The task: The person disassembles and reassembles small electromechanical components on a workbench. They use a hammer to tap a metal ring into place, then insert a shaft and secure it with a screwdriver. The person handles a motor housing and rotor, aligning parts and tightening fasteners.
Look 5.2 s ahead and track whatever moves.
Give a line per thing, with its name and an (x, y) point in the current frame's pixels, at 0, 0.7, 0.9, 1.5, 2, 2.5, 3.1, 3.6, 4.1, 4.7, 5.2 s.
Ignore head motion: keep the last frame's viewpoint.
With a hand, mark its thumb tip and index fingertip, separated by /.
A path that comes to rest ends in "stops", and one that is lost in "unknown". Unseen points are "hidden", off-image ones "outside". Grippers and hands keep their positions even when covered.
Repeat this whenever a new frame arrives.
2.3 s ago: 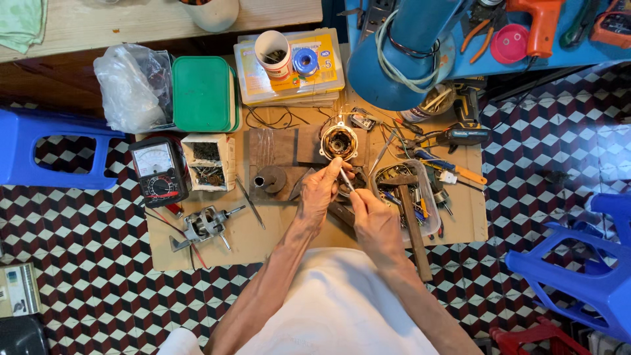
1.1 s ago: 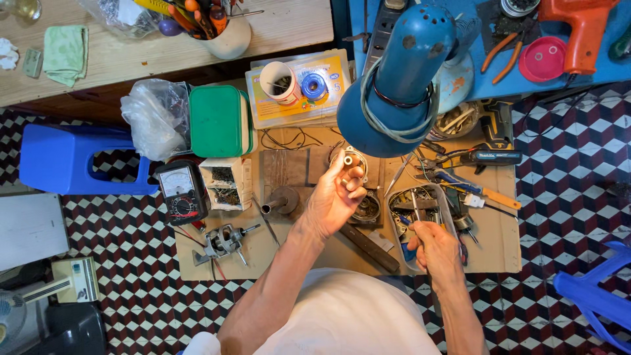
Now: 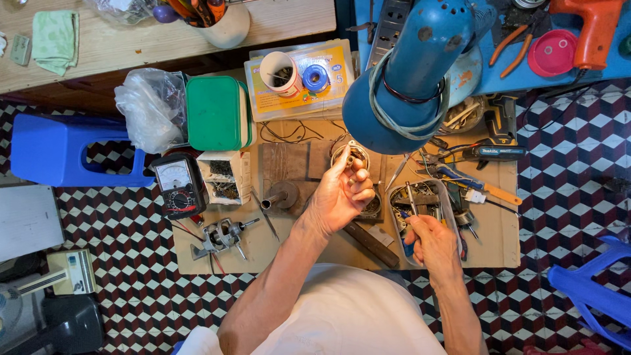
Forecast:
steel motor shaft: (411, 202) (409, 203) (407, 203) (382, 196) (377, 197) (374, 197) (372, 215) (374, 226) (316, 238) (297, 173) (293, 187)
small metal bushing ring: (350, 162) (349, 162) (350, 162) (357, 169) (357, 172) (362, 179) (361, 195) (371, 219) (316, 236) (298, 169) (294, 184)
small wooden-handled hammer: (420, 208) (420, 208) (420, 208) (420, 208) (420, 208) (420, 208) (420, 208) (420, 208) (420, 208) (428, 219) (432, 212)
left hand: (344, 147)/(357, 164) (343, 151)/(355, 166) (343, 151)/(355, 166) (350, 158)/(361, 168) (353, 163)/(360, 175) (360, 171)/(369, 179) (360, 208)/(374, 193) (373, 231)/(373, 217) (317, 245)/(313, 231) (303, 172)/(298, 162) (300, 190)/(294, 178)
right hand: (413, 220)/(406, 221) (410, 221)/(403, 221) (408, 220)/(401, 221) (391, 213)/(387, 209) (384, 211)/(381, 209) (379, 213)/(379, 209) (379, 229)/(365, 224) (367, 232)/(363, 220) (322, 242)/(316, 234) (430, 226)/(452, 222) (429, 217)/(440, 214)

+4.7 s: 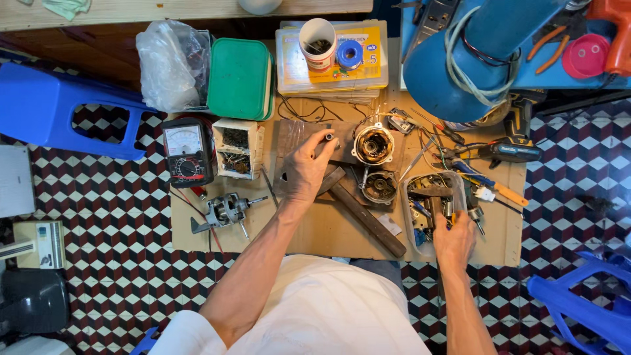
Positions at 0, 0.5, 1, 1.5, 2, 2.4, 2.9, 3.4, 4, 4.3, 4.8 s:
steel motor shaft: (327, 142) (323, 155) (330, 183) hidden hidden hidden hidden hidden hidden hidden (353, 203)
small metal bushing ring: (328, 137) (324, 151) (331, 181) (330, 181) (330, 181) (329, 181) (331, 181) (334, 180) (332, 178) (332, 178) (305, 175)
small wooden-handled hammer: (437, 207) (437, 203) (418, 218) (337, 194) (336, 189) (341, 185) (342, 190) (342, 187) (339, 191) (349, 197) (430, 207)
left hand: (334, 141)/(329, 130) (330, 158)/(325, 146) (336, 187)/(331, 175) (332, 187)/(329, 175) (336, 185)/(331, 173) (336, 185)/(331, 175) (337, 188)/(333, 175) (337, 185)/(332, 176) (335, 186)/(332, 174) (336, 182)/(333, 171) (305, 178)/(314, 172)
right hand: (439, 214)/(459, 211) (435, 207)/(445, 206) (409, 225)/(419, 210) (338, 210)/(341, 186) (339, 204)/(342, 185) (340, 203)/(346, 185) (341, 204)/(347, 188) (341, 203)/(347, 186) (338, 205)/(343, 190) (350, 214)/(357, 195) (433, 210)/(443, 201)

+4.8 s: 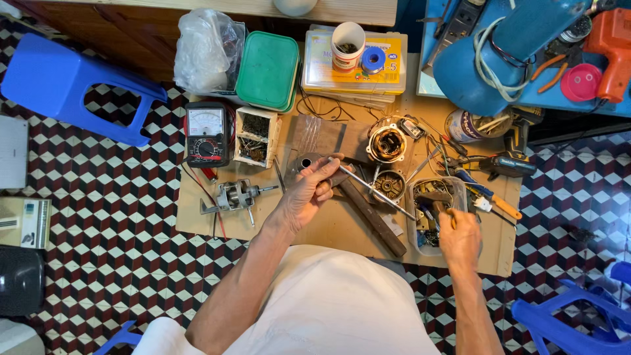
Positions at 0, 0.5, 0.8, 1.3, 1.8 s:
steel motor shaft: (375, 190) (379, 188) (372, 179) (376, 182) (381, 175)
small metal bushing ring: (332, 161) (346, 162) (342, 154) (343, 155) (347, 152)
left hand: (333, 163)/(340, 159) (339, 157)/(355, 156) (332, 154)/(355, 150) (334, 152)/(352, 146) (337, 150)/(356, 151)
right hand: (441, 209)/(450, 203) (400, 212)/(400, 201) (402, 203)/(399, 218) (412, 193)/(397, 215) (421, 196)/(402, 211)

